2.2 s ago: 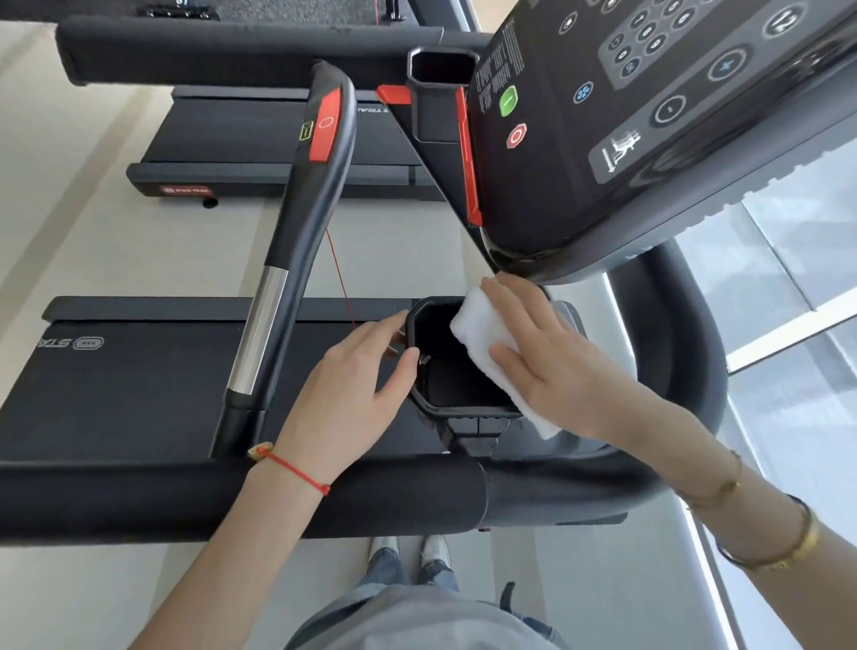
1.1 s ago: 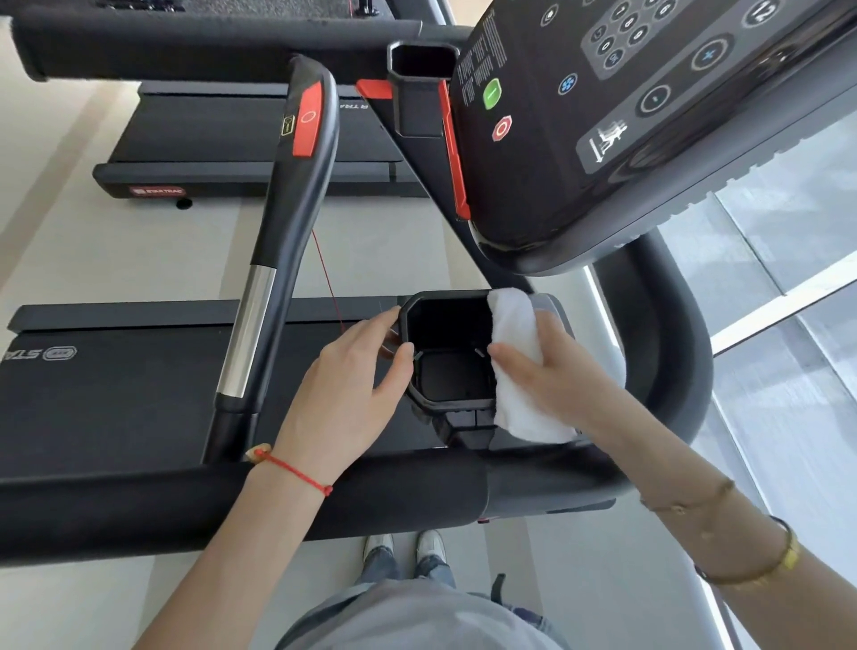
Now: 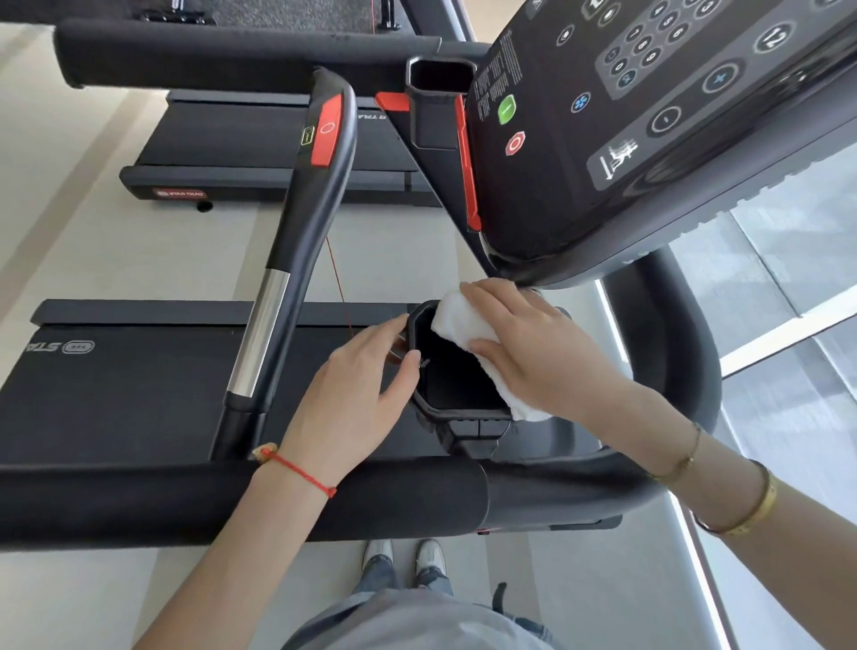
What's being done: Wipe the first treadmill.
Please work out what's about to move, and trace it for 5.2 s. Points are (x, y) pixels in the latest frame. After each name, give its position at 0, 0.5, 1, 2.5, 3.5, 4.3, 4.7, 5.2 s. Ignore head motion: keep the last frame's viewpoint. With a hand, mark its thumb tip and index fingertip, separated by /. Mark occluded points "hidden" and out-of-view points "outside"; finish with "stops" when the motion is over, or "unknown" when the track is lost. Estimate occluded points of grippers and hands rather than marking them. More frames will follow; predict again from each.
white cleaning cloth: (482, 346) (477, 341) (520, 350) (510, 432) (548, 402) (519, 362) (514, 355) (503, 362)
right hand: (473, 339)/(466, 280) (470, 328)/(455, 280) (497, 322)/(505, 310) (480, 433)/(466, 403) (524, 380)/(543, 334) (498, 336)/(524, 341) (494, 327)/(513, 306) (492, 348)/(499, 288)

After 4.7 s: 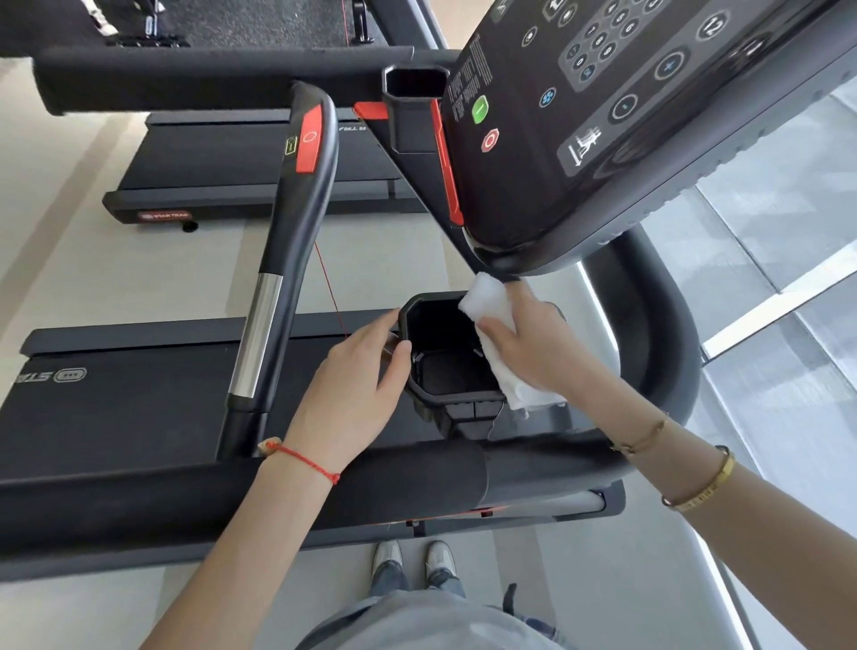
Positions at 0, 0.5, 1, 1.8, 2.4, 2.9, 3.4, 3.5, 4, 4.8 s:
white cleaning cloth: (503, 340) (493, 347) (452, 330) (508, 354) (510, 362) (514, 365) (512, 365) (514, 367) (497, 339) (451, 329)
right hand: (483, 315)/(500, 295) (482, 335)/(485, 277) (429, 311)/(412, 278) (492, 353)/(513, 288) (486, 349)/(512, 324) (482, 353)/(515, 341) (498, 349)/(525, 359) (499, 353)/(515, 354) (477, 324)/(486, 274) (423, 311)/(421, 282)

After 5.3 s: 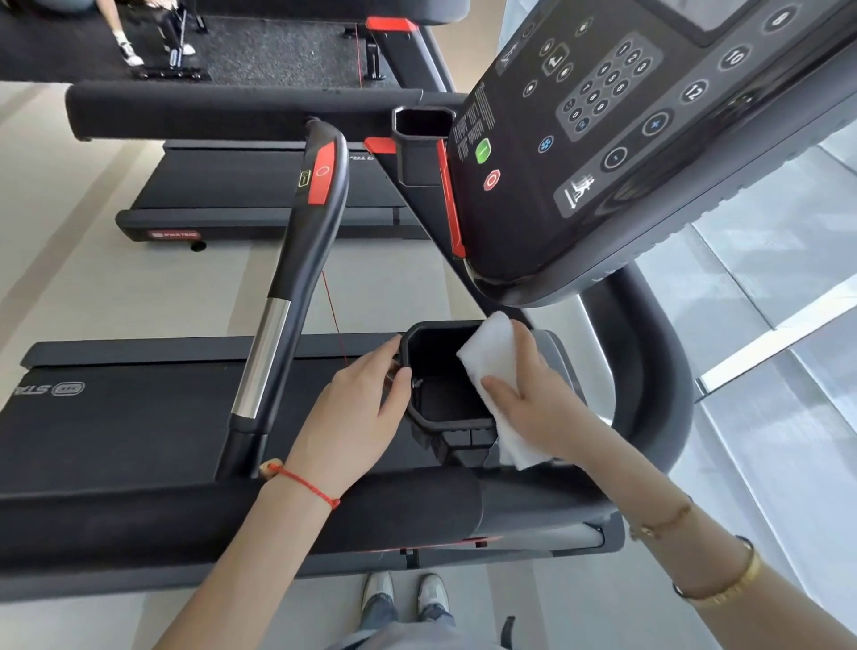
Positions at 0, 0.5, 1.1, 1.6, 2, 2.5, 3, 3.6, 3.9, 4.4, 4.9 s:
white cleaning cloth: (502, 383) (512, 391) (476, 410) (473, 416) (487, 421) (496, 435) (483, 480) (359, 511) (358, 502) (227, 516) outside
left hand: (406, 366)/(410, 331) (407, 367)/(409, 329) (406, 367)/(414, 331) (402, 367)/(404, 331) (405, 368)/(411, 332) (385, 406)/(388, 363) (326, 497)/(336, 461) (171, 548)/(195, 503) (167, 555)/(190, 505) (58, 581)/(73, 529) outside
right hand: (485, 374)/(509, 320) (504, 384)/(511, 346) (459, 426)/(427, 397) (418, 432)/(454, 427) (461, 446)/(449, 413) (489, 463)/(446, 412) (437, 534)/(414, 473) (305, 556)/(306, 480) (289, 556)/(329, 466) (181, 549)/(202, 481) outside

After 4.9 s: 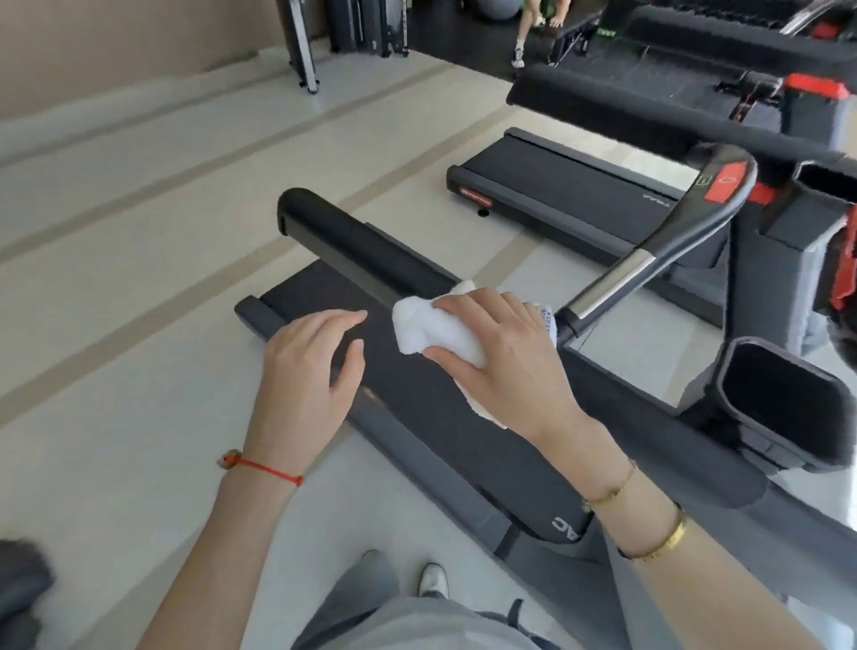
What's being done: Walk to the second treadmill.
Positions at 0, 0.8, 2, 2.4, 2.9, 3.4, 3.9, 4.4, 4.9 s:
white cleaning cloth: (455, 338) (209, 352) (80, 144) (68, 112) (44, 56) (90, 36) outside outside outside
left hand: (352, 345)/(362, 319) (75, 414)/(77, 389) outside outside outside (34, 24)/(43, 23) outside outside outside
right hand: (434, 342)/(442, 309) (186, 361)/(187, 340) (65, 141)/(72, 136) (55, 110)/(62, 105) (35, 53)/(43, 50) (83, 34)/(92, 32) outside outside outside

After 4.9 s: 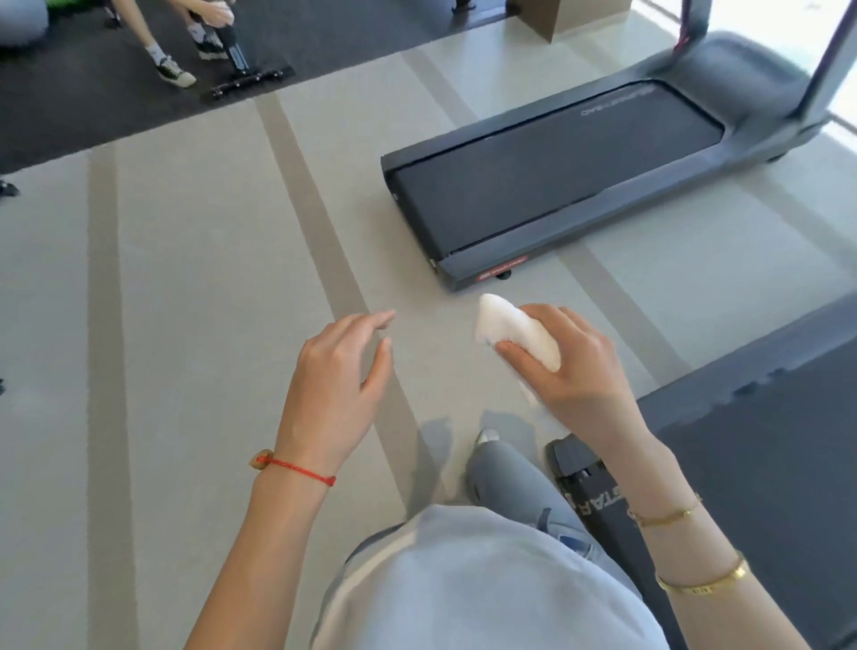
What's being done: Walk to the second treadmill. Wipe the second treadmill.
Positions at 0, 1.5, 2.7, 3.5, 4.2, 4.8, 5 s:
white cleaning cloth: (520, 339) (831, 16) outside outside outside outside outside
left hand: (380, 340)/(390, 316) outside outside outside outside outside outside
right hand: (502, 341)/(510, 318) (827, 4)/(841, 9) outside outside outside outside outside

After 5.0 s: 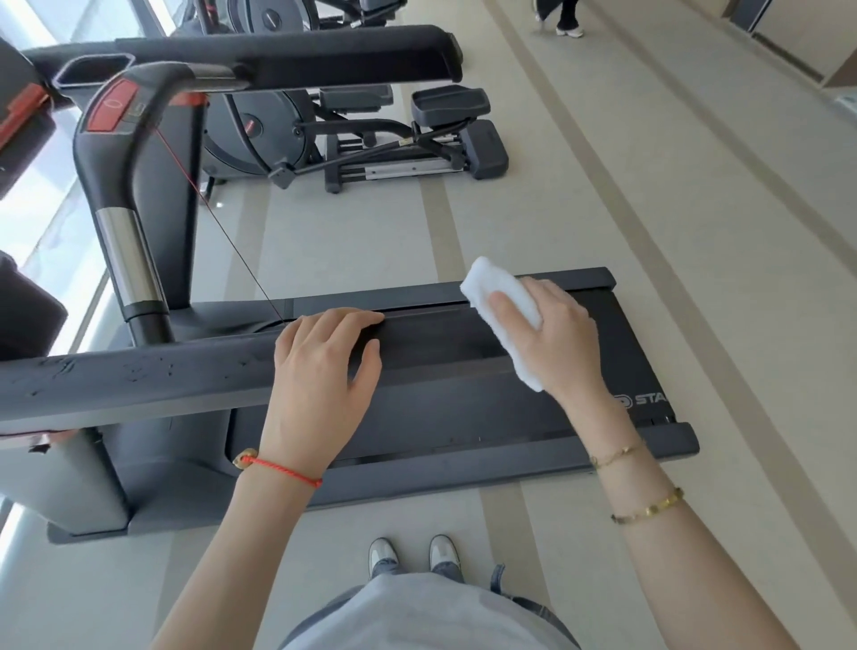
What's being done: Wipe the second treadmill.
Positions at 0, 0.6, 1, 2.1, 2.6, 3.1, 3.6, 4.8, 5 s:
white cleaning cloth: (506, 314) (444, 317) (286, 337) outside (34, 364) (58, 361) (91, 355) (431, 322) (493, 314)
left hand: (367, 344)/(376, 324) (326, 342)/(335, 317) (97, 361)/(107, 331) outside outside outside outside (311, 326)/(323, 309) (383, 317)/(392, 302)
right hand: (501, 294)/(508, 312) (412, 311)/(444, 312) (236, 337)/(287, 323) outside/(7, 349) outside/(38, 347) outside/(65, 351) (35, 347)/(96, 340) (396, 317)/(424, 300) (466, 309)/(486, 296)

